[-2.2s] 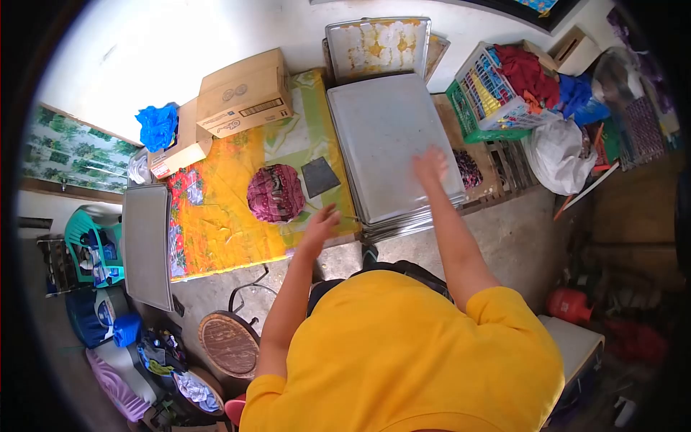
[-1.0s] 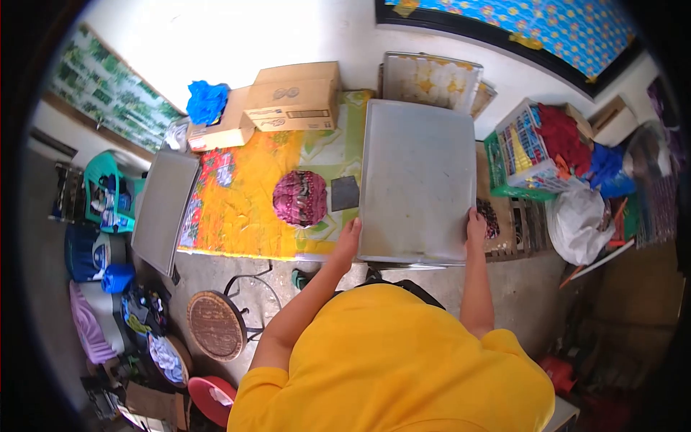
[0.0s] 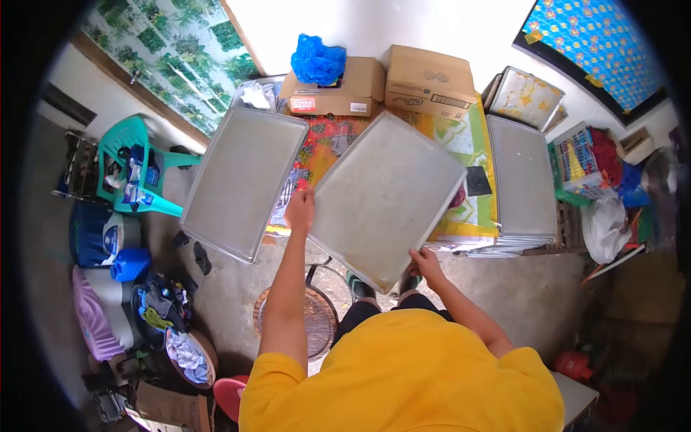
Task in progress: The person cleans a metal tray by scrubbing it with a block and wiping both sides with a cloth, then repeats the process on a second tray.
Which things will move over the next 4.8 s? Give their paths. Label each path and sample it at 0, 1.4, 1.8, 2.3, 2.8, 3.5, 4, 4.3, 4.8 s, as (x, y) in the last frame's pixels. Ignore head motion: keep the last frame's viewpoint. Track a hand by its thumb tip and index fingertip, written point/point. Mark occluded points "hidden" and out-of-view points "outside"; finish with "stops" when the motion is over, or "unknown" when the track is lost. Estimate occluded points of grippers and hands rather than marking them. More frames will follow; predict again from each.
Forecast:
large metal baking tray: (384, 197) (374, 187) stops
flat dark scraper block: (477, 180) (459, 146) (392, 158) (403, 138) (392, 150) (393, 190) (409, 183) (389, 199) (388, 181)
left hand: (311, 188)/(308, 192) (305, 202)/(288, 201) stops
right hand: (411, 249)/(409, 253) (453, 145)/(472, 139) (396, 163)/(407, 149) (399, 144)/(412, 136) (386, 158)/(398, 148) (395, 197)/(406, 181) (407, 193)/(418, 178) (390, 210)/(397, 196) (387, 192)/(399, 179)

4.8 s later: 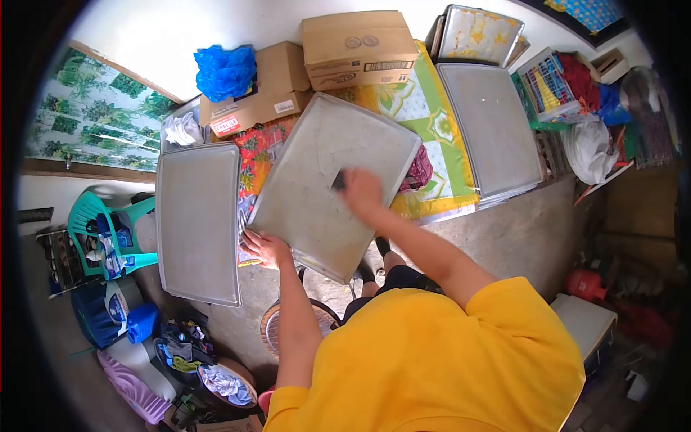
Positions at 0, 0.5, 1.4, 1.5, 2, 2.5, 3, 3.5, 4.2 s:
flat dark scraper block: (340, 180) (332, 178) (307, 138) (311, 139) (301, 145) (307, 131) (329, 124) (290, 138) (318, 118)
right hand: (342, 193)/(352, 175) (340, 181)/(346, 160) (311, 151)/(314, 129) (314, 152)/(318, 129) (305, 156)/(309, 137) (307, 143)/(315, 125) (327, 135)/(341, 115) (296, 145)/(304, 122) (312, 134)/(323, 117)

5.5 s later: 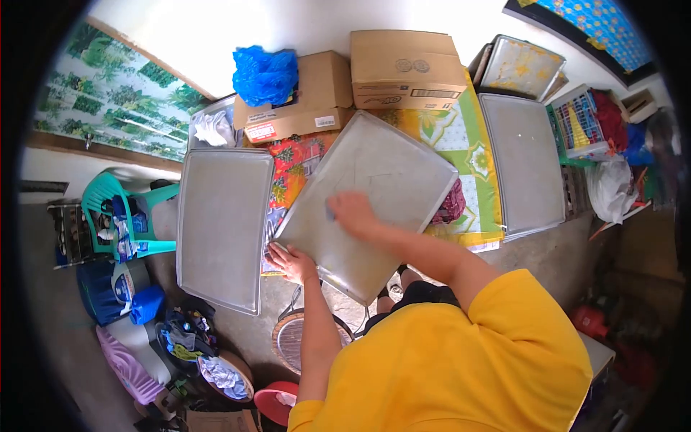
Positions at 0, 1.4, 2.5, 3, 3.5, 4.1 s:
flat dark scraper block: (331, 210) (386, 113) (404, 157) (439, 155) (447, 154) (401, 204)
right hand: (339, 218)/(334, 204) (384, 125)/(397, 106) (403, 170)/(413, 152) (435, 166)/(449, 146) (439, 165)/(455, 147) (401, 217)/(408, 192)

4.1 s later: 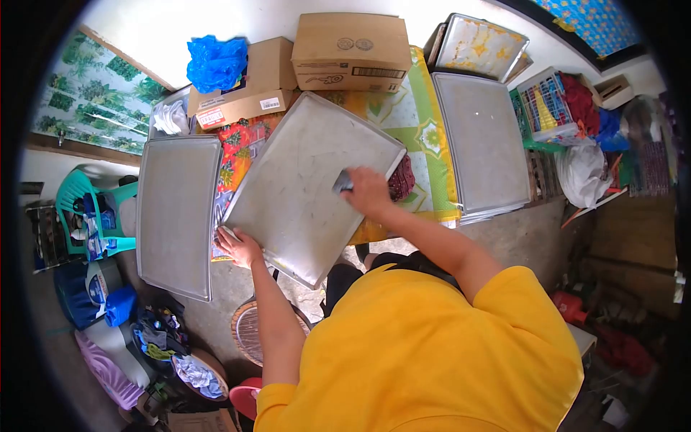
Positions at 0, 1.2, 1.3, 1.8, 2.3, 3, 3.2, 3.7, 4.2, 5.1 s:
flat dark scraper block: (343, 181) (349, 199) hidden hidden hidden (351, 164) (315, 214) (299, 192) (336, 135) (269, 195)
right hand: (344, 195)/(350, 169) (346, 214)/(335, 199) (348, 206)/(338, 192) (356, 179)/(343, 166) (370, 160)/(356, 146) (356, 173)/(362, 153) (327, 217)/(326, 197) (311, 199)/(307, 187) (339, 147)/(350, 130) (278, 208)/(279, 185)

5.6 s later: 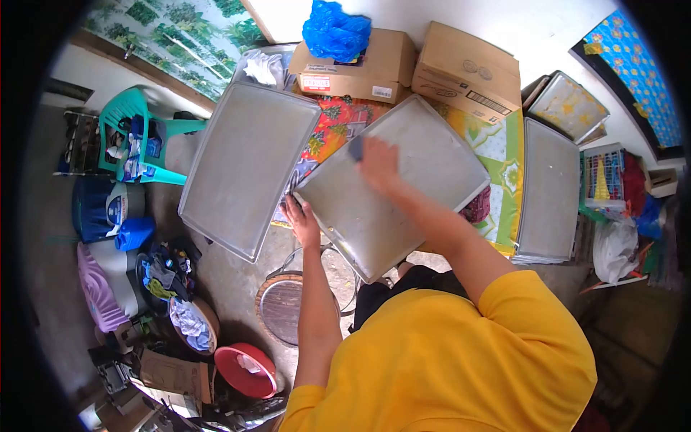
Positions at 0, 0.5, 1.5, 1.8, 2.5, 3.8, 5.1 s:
flat dark scraper block: (356, 148) (346, 148) (337, 220) (358, 187) (364, 202) (336, 233) (389, 179)
left hand: (306, 202)/(288, 194) (355, 266)/(348, 252) (358, 271)/(353, 254) (358, 270)/(364, 267) (363, 277)/(367, 272) (364, 281)/(368, 273) (369, 276)/(365, 262)
right hand: (360, 164)/(369, 142) (343, 169)/(354, 146) (345, 228)/(352, 205) (358, 203)/(370, 180) (360, 216)/(378, 193) (335, 242)/(352, 221) (393, 177)/(405, 166)

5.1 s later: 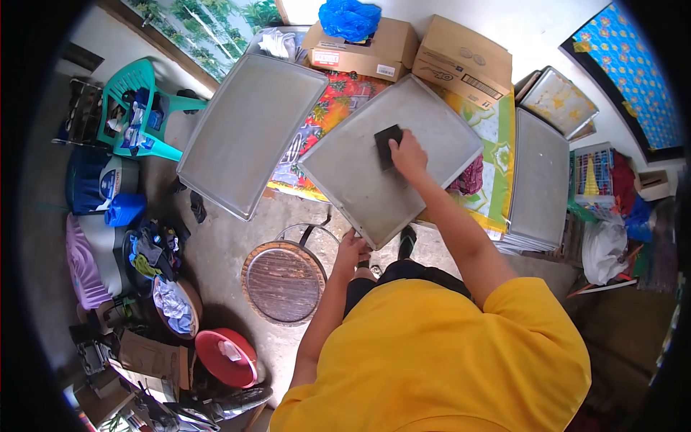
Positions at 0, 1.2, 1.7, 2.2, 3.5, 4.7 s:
flat dark scraper block: (388, 144) (302, 210) (332, 173) (337, 152) (315, 180) (352, 193)
left hand: (363, 239)/(359, 227) (371, 251)/(371, 236) (367, 251)/(361, 234) (365, 251)/(350, 228) (364, 248)/(348, 225) (371, 260)/(371, 238)
right hand: (392, 142)/(403, 134) (307, 222)/(302, 206) (335, 183)/(343, 168) (335, 168)/(345, 151) (319, 190)/(324, 164) (353, 205)/(361, 185)

